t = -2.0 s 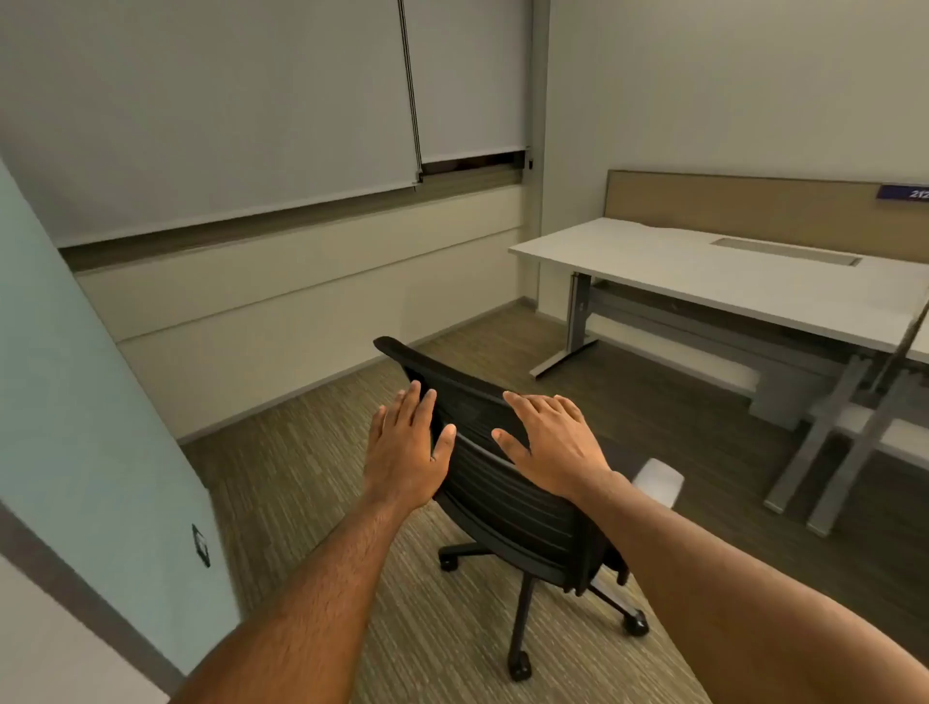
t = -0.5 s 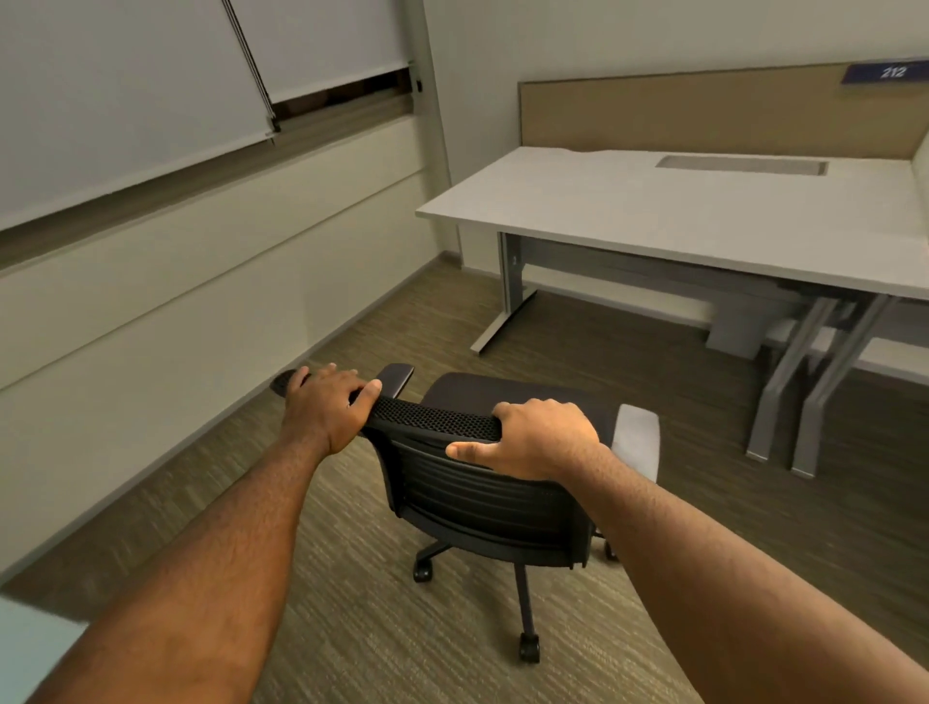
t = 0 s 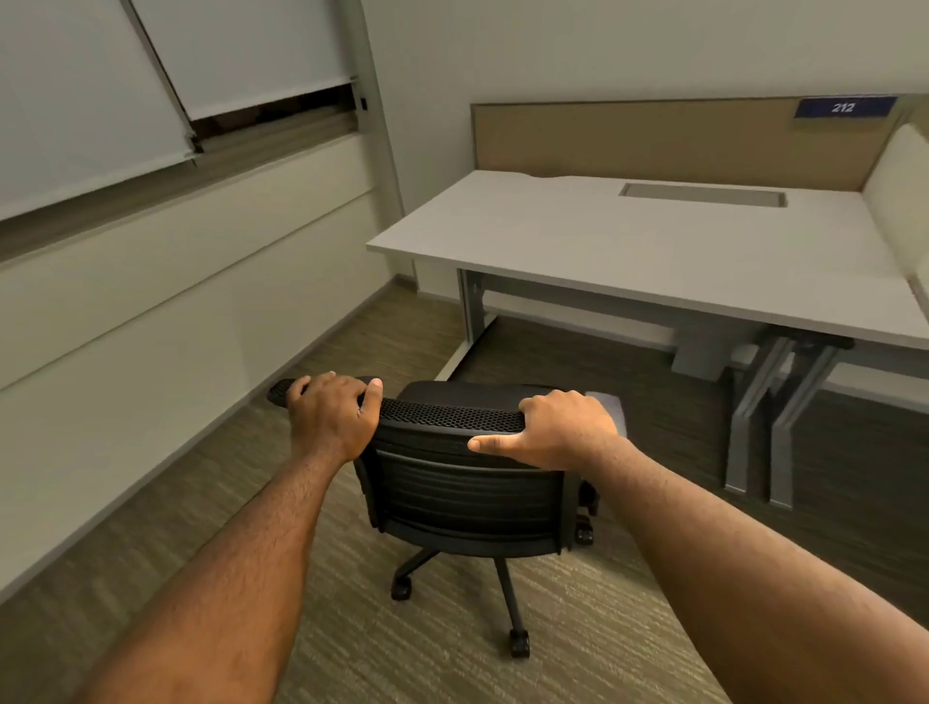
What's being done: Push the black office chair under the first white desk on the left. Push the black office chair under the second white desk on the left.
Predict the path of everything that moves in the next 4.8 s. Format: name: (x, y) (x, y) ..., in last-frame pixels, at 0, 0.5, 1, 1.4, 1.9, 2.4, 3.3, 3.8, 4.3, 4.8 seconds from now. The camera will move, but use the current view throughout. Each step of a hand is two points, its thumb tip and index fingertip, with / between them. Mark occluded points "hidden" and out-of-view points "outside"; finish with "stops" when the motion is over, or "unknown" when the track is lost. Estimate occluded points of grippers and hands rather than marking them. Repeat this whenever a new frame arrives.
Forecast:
black mesh-back office chair: (467, 486) (450, 389) (461, 350) (503, 390) stops
left hand: (372, 380)/(366, 410) (400, 302)/(393, 326) (424, 283)/(415, 270) (495, 307)/(485, 272) (741, 458)/(745, 407) outside unknown
right hand: (469, 445)/(529, 436) (463, 336)/(503, 325) (490, 295)/(528, 288) (524, 327)/(557, 292) (765, 503)/(823, 496) outside unknown

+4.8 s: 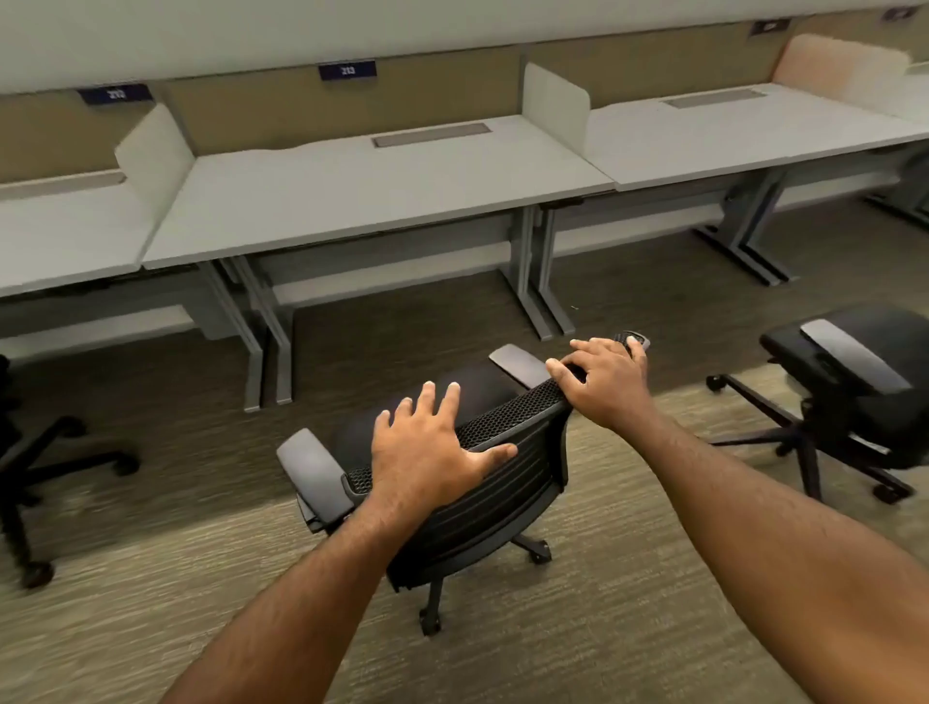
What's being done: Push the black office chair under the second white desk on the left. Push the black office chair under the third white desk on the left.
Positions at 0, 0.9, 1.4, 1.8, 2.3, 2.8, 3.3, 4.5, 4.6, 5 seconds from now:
black mesh-back office chair: (464, 479) (441, 402) (402, 369) (377, 358) (358, 353) (347, 331) stops
left hand: (517, 444)/(453, 381) (443, 309)/(392, 331) (397, 267)/(351, 291) (373, 239)/(337, 260) (352, 236)/(315, 252) (393, 241)/(354, 229) (578, 286)/(542, 272) outside outside outside
right hand: (551, 363)/(561, 366) (477, 259)/(488, 276) (425, 228)/(437, 246) (404, 209)/(411, 224) (389, 203)/(395, 216) (425, 232)/(424, 215) (599, 297)/(608, 279) outside outside outside

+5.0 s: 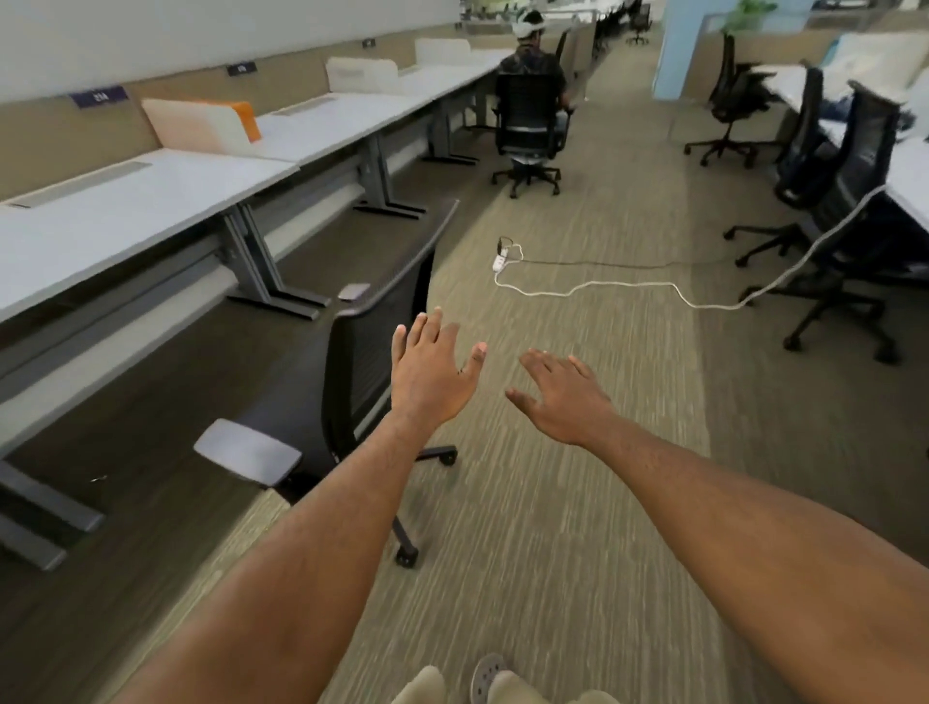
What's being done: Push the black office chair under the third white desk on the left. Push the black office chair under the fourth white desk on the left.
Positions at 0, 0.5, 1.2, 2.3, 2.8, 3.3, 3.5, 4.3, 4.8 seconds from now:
black mesh-back office chair: (341, 392) (367, 395) (362, 372) (303, 274) (291, 228) (293, 189) (299, 175) hidden hidden
left hand: (479, 343)/(451, 318) (412, 279)/(378, 287) (393, 245)/(353, 273) (217, 198)/(212, 221) (217, 180)/(213, 198) (231, 174)/(198, 177) (224, 196)/(188, 201) (280, 366)/(241, 400) (324, 557)/(288, 658)
right hand: (509, 387)/(524, 352) (446, 270)/(451, 243) (402, 203)/(409, 223) (310, 167)/(323, 187) (297, 154)/(311, 170) (256, 156)/(249, 156) (229, 178)/(208, 177) (268, 353)/(201, 380) (259, 556)/(146, 640)

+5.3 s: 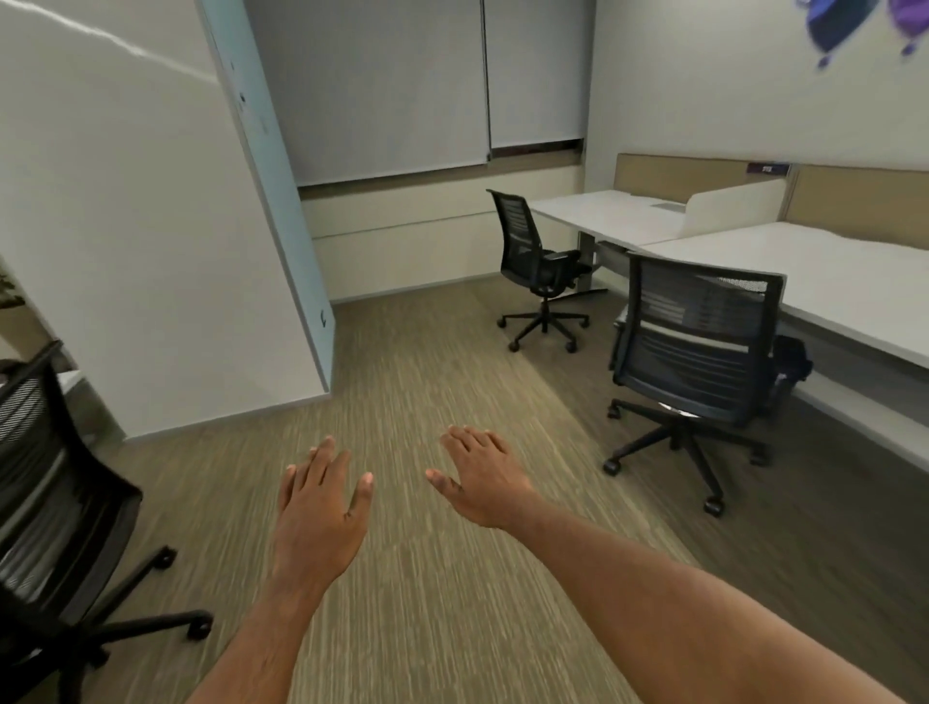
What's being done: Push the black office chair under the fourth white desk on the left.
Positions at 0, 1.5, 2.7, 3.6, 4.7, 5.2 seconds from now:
black mesh-back office chair: (536, 266) (536, 266) (536, 266) (524, 251) (531, 233) (541, 225)
left hand: (363, 472)/(345, 447) (390, 280)/(386, 277) (444, 224)/(444, 223) (491, 193)/(490, 192) (520, 186)/(518, 195) (534, 185)/(533, 194)
right hand: (429, 464)/(446, 429) (417, 282)/(431, 275) (461, 228)/(473, 226) (507, 196)/(519, 198) (535, 188)/(542, 201) (556, 189)/(559, 200)

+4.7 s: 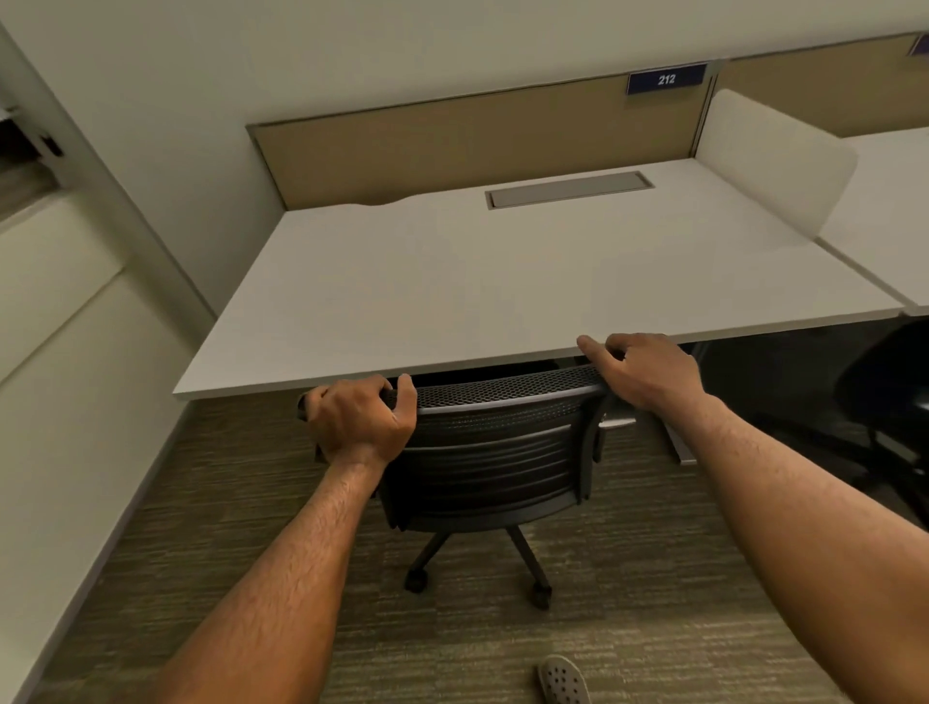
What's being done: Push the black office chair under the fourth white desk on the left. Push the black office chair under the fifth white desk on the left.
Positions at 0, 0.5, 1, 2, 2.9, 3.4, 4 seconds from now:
black mesh-back office chair: (491, 457) (498, 429) (500, 416) stops
left hand: (400, 373)/(390, 405) (426, 324)/(416, 354) (434, 315)/(421, 334) outside unknown
right hand: (579, 341)/(600, 363) (591, 291)/(607, 318) (602, 281)/(612, 294) outside unknown

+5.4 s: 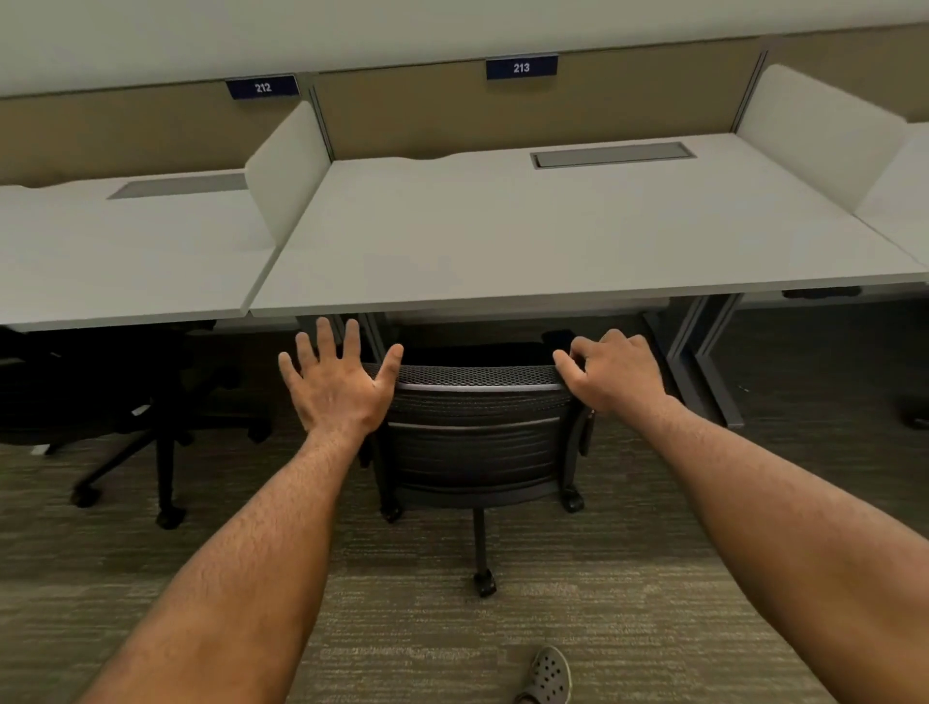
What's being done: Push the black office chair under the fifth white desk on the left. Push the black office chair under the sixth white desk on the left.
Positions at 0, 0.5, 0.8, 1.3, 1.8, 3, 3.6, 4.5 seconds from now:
black mesh-back office chair: (479, 433) (482, 426) (489, 406) (507, 380) (516, 368) (492, 338) (492, 338) hidden
left hand: (394, 350)/(348, 325) (410, 320)/(362, 303) (436, 295)/(391, 295) (469, 274)/(425, 274) (476, 259)/(438, 253) (739, 534)/(690, 457) outside unknown
right hand: (556, 351)/(577, 370) (561, 326)/(581, 348) (572, 293)/(592, 318) (596, 268)/(614, 287) (607, 241)/(615, 267) (869, 592)/(893, 548) outside unknown

